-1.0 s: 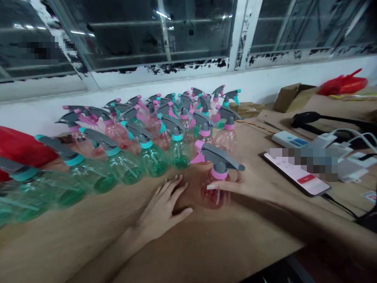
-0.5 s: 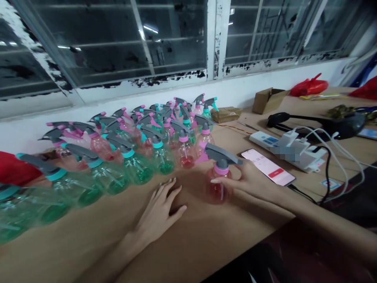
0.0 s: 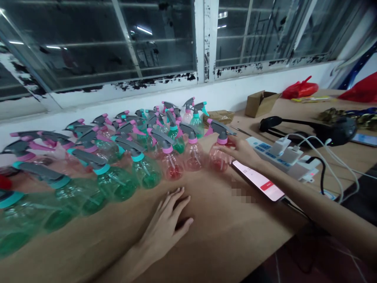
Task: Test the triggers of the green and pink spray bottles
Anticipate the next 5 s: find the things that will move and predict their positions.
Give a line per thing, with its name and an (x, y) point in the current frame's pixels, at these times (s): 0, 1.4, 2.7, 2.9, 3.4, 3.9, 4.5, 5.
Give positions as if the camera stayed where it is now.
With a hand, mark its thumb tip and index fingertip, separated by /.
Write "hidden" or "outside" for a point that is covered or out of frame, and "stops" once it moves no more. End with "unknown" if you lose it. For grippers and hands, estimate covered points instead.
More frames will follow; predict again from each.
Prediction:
green spray bottle: hidden outside outside outside outside outside outside (47, 270)
left hand: (189, 218)/(190, 200) outside/(40, 281) outside outside outside outside/(84, 249) (80, 243)/(86, 212) (92, 223)/(106, 198)
right hand: (217, 147)/(218, 145) (98, 274)/(97, 254) outside outside outside outside/(84, 256) outside/(68, 246) (128, 263)/(130, 220)

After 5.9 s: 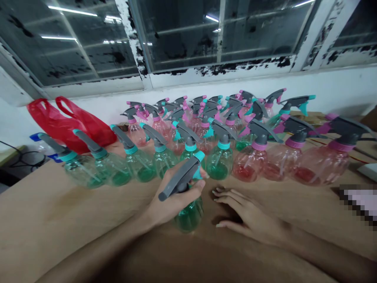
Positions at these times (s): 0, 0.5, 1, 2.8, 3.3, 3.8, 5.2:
right hand: (220, 227)/(214, 203) (220, 223)/(214, 203) (221, 221)/(214, 203) stops

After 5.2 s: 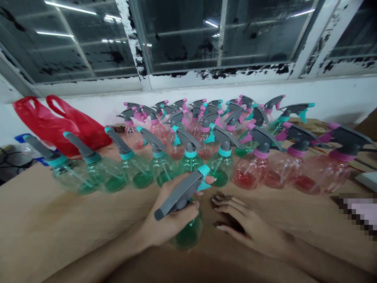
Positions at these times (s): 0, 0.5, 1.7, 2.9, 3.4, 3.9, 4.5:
left hand: (196, 203)/(214, 182) (195, 203)/(213, 184) (193, 202)/(203, 194) (196, 199)/(208, 182) (195, 198)/(202, 186) (195, 197)/(205, 181) (199, 198)/(211, 175)

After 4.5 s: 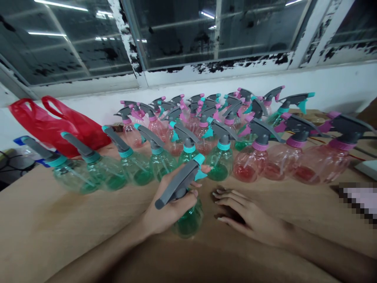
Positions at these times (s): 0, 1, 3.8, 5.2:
green spray bottle: (186, 209) (186, 209) (9, 208) (40, 188)
green spray bottle: (70, 172) (70, 172) (70, 172) (77, 184)
left hand: (198, 192)/(209, 168) (198, 191)/(211, 171) (19, 210)/(22, 197) (34, 189)/(37, 181)
right hand: (222, 220)/(215, 205) (223, 221)/(215, 206) outside/(93, 280) (8, 170)/(28, 155)

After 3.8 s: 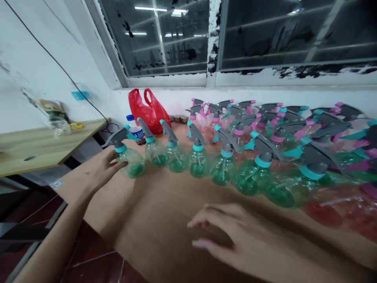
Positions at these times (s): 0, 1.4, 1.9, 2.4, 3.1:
green spray bottle: (128, 158) (137, 150) (136, 147) (136, 144) (136, 144)
green spray bottle: (154, 149) (156, 155) (151, 165) (145, 176) (201, 207)
left hand: (129, 161)/(128, 152) (132, 149)/(133, 143) unknown
right hand: (202, 246)/(191, 233) (134, 134)/(141, 126) unknown

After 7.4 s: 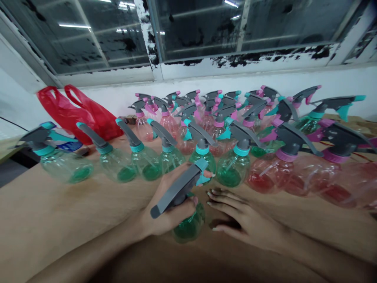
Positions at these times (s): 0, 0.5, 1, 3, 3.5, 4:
right hand: (217, 231)/(207, 203) (217, 230)/(207, 203) (217, 230)/(208, 204) (218, 227)/(207, 203) stops

